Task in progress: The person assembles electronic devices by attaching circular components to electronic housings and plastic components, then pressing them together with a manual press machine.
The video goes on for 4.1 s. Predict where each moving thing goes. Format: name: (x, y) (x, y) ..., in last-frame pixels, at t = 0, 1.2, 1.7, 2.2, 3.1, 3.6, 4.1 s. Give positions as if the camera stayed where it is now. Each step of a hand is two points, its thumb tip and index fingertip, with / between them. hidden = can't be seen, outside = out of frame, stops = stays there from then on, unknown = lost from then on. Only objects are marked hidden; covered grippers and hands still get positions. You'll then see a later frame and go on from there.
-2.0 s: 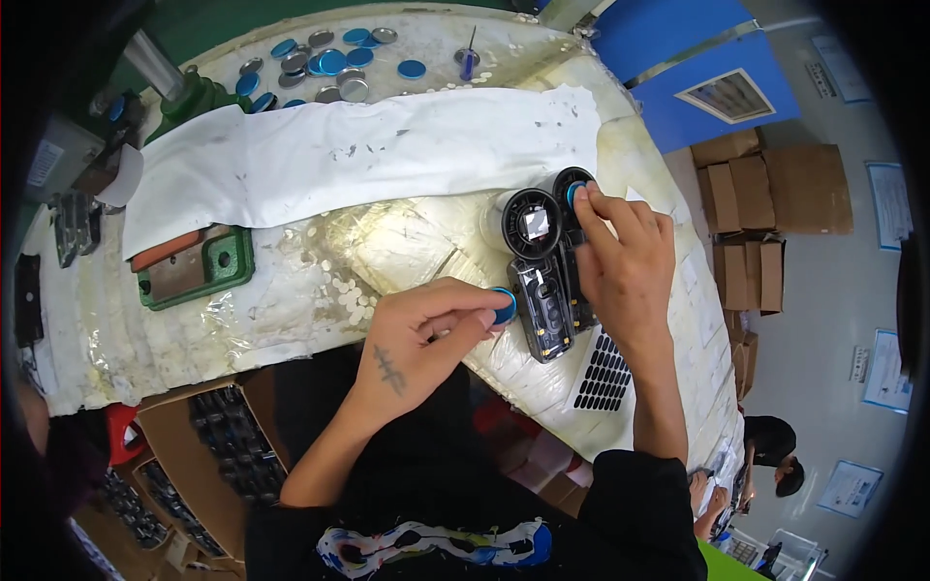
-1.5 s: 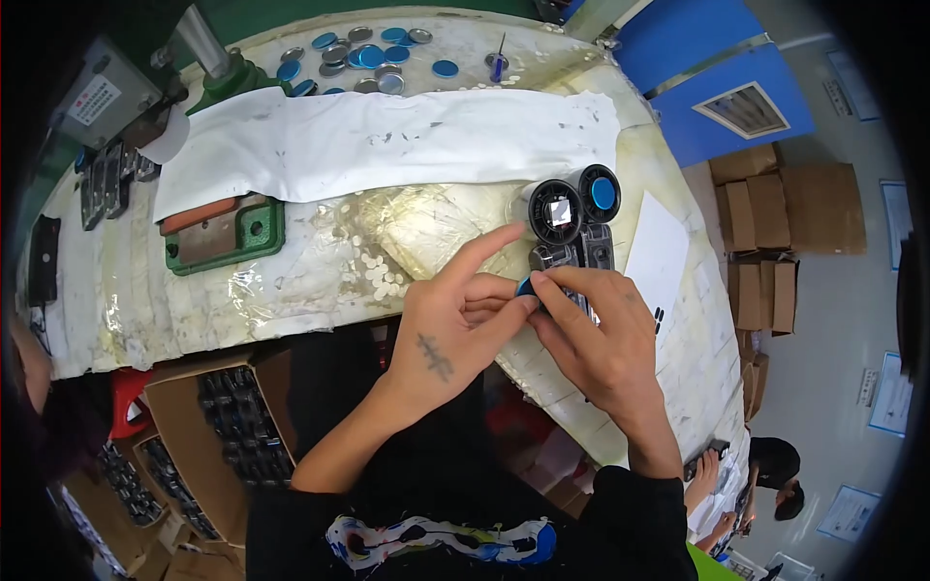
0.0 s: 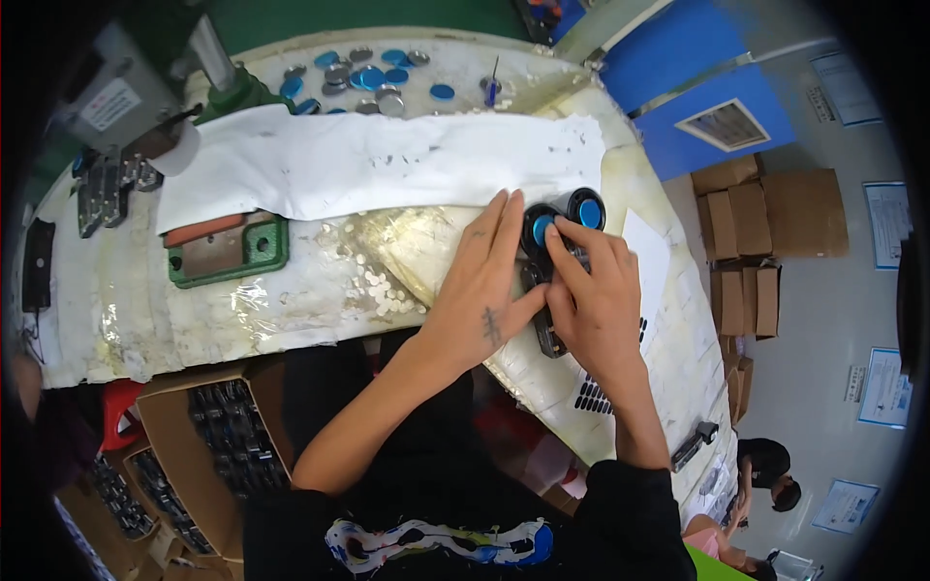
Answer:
black handheld fan housing: (541, 276) (260, 236) (232, 201) (218, 215) (221, 216) (169, 329) (130, 293)
round blue cap: (543, 229) (240, 158) (212, 134) (199, 150) (205, 150) (147, 201) (111, 243)
left hand: (539, 288)/(522, 195) (262, 259)/(248, 206) (219, 219)/(213, 186) (206, 225)/(205, 187) (215, 227)/(209, 185) (229, 347)/(149, 354) (152, 306)/(125, 283)

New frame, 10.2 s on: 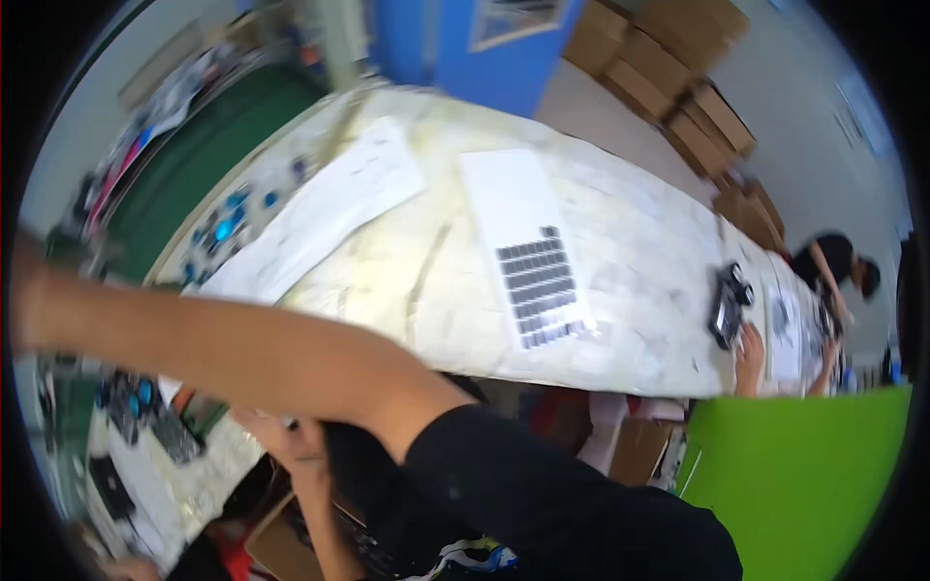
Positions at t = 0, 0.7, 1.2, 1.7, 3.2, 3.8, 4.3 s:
black handheld fan housing: (722, 305) (734, 307) (686, 263) (403, 282) (414, 288) (416, 287) (407, 289)
black handheld fan housing: (735, 317) (747, 321) (704, 271) (427, 250) (438, 253) stops
long white cloth: (320, 218) (320, 218) (320, 218) (320, 218) (271, 276) (287, 292) (281, 292)
left hand: (275, 395)/(253, 372) (546, 365)/(558, 337) (525, 362)/(525, 330) (245, 247)/(227, 235) (280, 316)/(272, 306) (270, 300)/(265, 311) (282, 243)/(280, 237)

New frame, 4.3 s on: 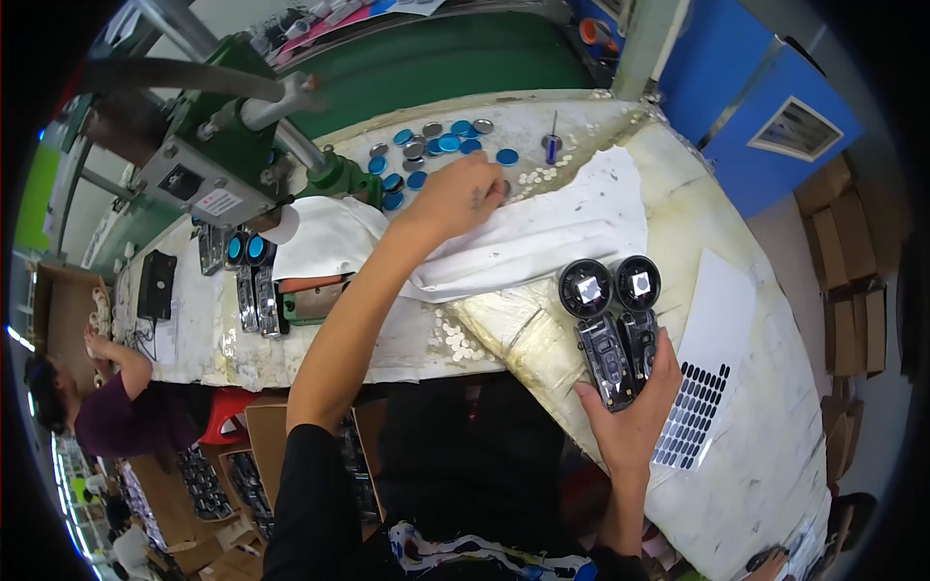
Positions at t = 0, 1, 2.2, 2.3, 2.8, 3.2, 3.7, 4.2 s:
round blue cap: (503, 190) (665, 295) (649, 285) stops
round blue cap: (487, 177) (487, 177) (487, 177) (487, 177) (537, 251) (588, 337) (606, 295) (582, 289)
left hand: (495, 201)/(496, 195) (632, 414)/(652, 386) (599, 388)/(606, 363) (584, 360)/(590, 339) (498, 176)/(484, 171) (587, 354)/(587, 345) (588, 405)/(596, 384) (614, 437)/(628, 406)
right hand: (583, 389)/(661, 332) (671, 317)/(680, 288) (665, 334)/(654, 290) (664, 333)/(653, 288) (699, 344)/(700, 305) (599, 365)/(607, 328) (626, 317)/(629, 276) (619, 312)/(609, 276)

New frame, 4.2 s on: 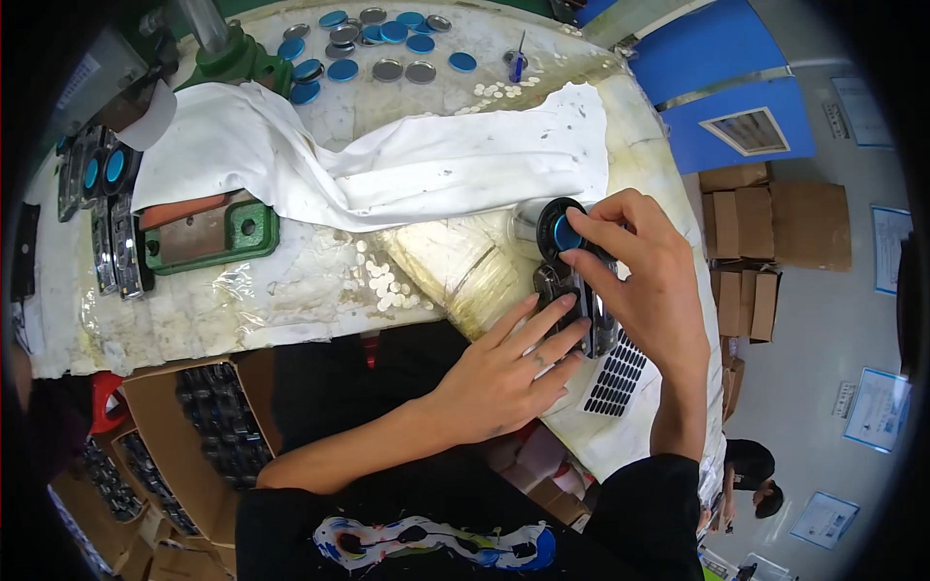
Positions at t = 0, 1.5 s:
black handheld fan housing: (561, 283) (502, 272)
round blue cap: (567, 232) (525, 199)
left hand: (555, 390)/(572, 358) (464, 329)/(486, 304)
right hand: (579, 259)/(577, 218) (631, 343)/(643, 315)

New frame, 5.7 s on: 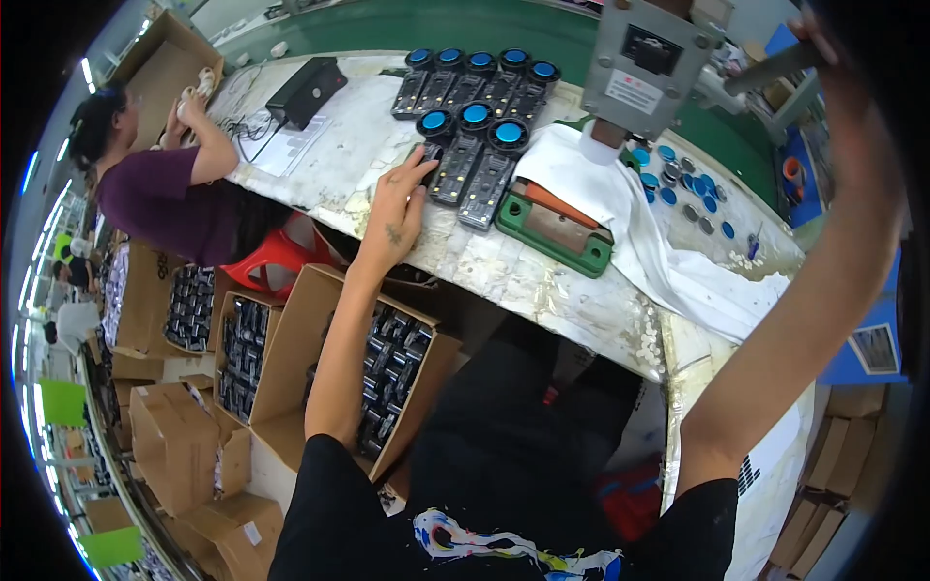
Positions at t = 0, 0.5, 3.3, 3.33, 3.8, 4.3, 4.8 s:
black handheld fan housing: hidden (747, 414) (580, 204) (579, 201) (473, 179) (389, 151) hidden
round blue cap: hidden (766, 374) hidden hidden (486, 131) (397, 120) (460, 120)
left hand: (418, 191)/(433, 163) (675, 436)/(702, 399) (580, 237)/(590, 218) (578, 237)/(588, 215) (475, 231)/(478, 201) (389, 167)/(384, 145) (501, 199)/(514, 175)

